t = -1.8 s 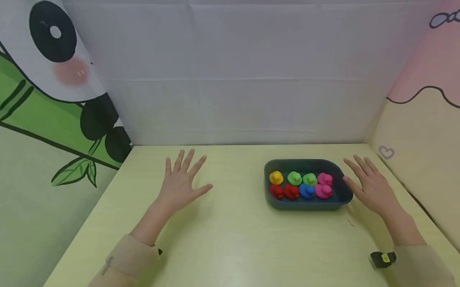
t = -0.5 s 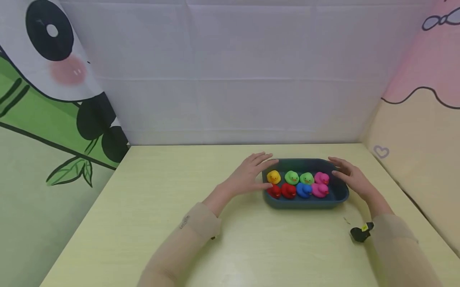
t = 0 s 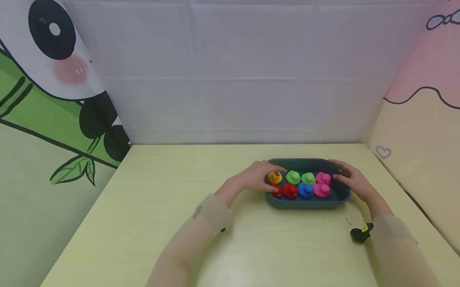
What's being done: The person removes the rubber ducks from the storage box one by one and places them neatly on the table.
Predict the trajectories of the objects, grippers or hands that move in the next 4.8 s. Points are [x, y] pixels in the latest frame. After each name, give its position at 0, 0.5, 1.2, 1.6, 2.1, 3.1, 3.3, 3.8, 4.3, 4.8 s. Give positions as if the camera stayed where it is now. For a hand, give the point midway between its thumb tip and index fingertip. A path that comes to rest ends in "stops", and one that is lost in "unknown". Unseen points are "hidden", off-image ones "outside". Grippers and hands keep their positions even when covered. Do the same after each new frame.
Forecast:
red rubber duck: [277, 192] [277, 192] [278, 190] [278, 182] [272, 174] [245, 157] [239, 155] [237, 156] [236, 158] [236, 161]
left hand: [275, 181] [273, 188] [272, 189] [273, 182] [265, 172] [240, 158] [234, 157] [231, 156] [229, 158] [229, 160]

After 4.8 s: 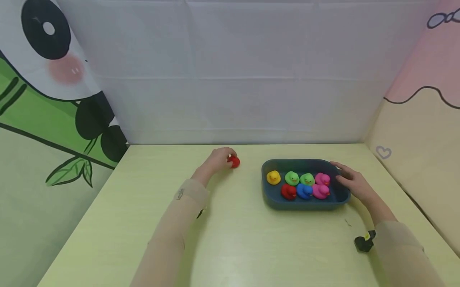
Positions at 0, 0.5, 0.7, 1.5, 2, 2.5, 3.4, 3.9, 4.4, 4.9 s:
left hand: [228, 160] [229, 157] [231, 157] [244, 159] [257, 162] [267, 167] [268, 174] stops

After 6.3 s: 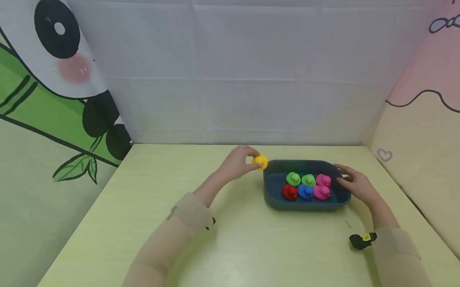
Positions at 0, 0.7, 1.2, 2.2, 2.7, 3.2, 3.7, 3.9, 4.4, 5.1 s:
yellow rubber duck: [260, 163] [237, 157] [224, 151] [222, 159] stops
left hand: [254, 162] [230, 157] [218, 151] [215, 157] [214, 158] [215, 157] [213, 154] [214, 154] [223, 153] [248, 157]

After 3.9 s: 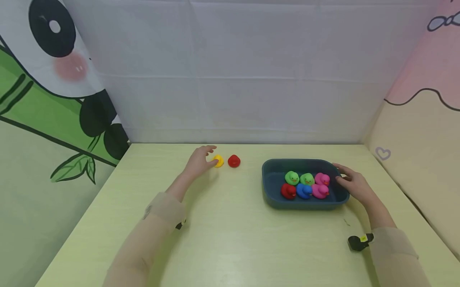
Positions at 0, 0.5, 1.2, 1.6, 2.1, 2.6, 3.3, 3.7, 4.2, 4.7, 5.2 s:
left hand: [211, 154] [219, 153] [244, 157] [261, 162] [277, 172] [283, 179] [286, 188] [286, 190] [285, 190] [284, 189] [280, 182]

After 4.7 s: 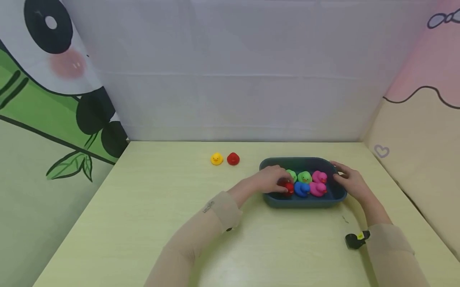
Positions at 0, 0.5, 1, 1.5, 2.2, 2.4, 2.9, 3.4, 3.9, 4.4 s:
red rubber duck: [288, 188] [284, 182] [273, 172] [257, 166] [232, 154] [225, 150] [209, 147] [197, 149] [198, 155] [197, 158]
left hand: [283, 187] [279, 180] [268, 172] [253, 165] [227, 155] [220, 151] [204, 148] [192, 149] [192, 154] [192, 158]

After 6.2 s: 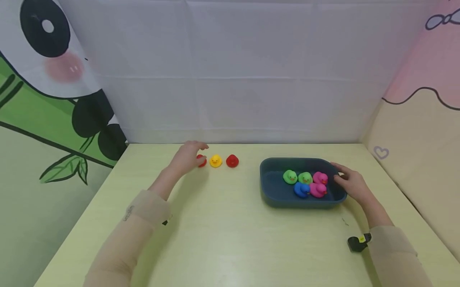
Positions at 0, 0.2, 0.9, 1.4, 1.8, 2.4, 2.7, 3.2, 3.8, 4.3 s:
left hand: [200, 152] [204, 152] [227, 151] [250, 156] [266, 162] [279, 170] [282, 170] [285, 174] [285, 177] [283, 180]

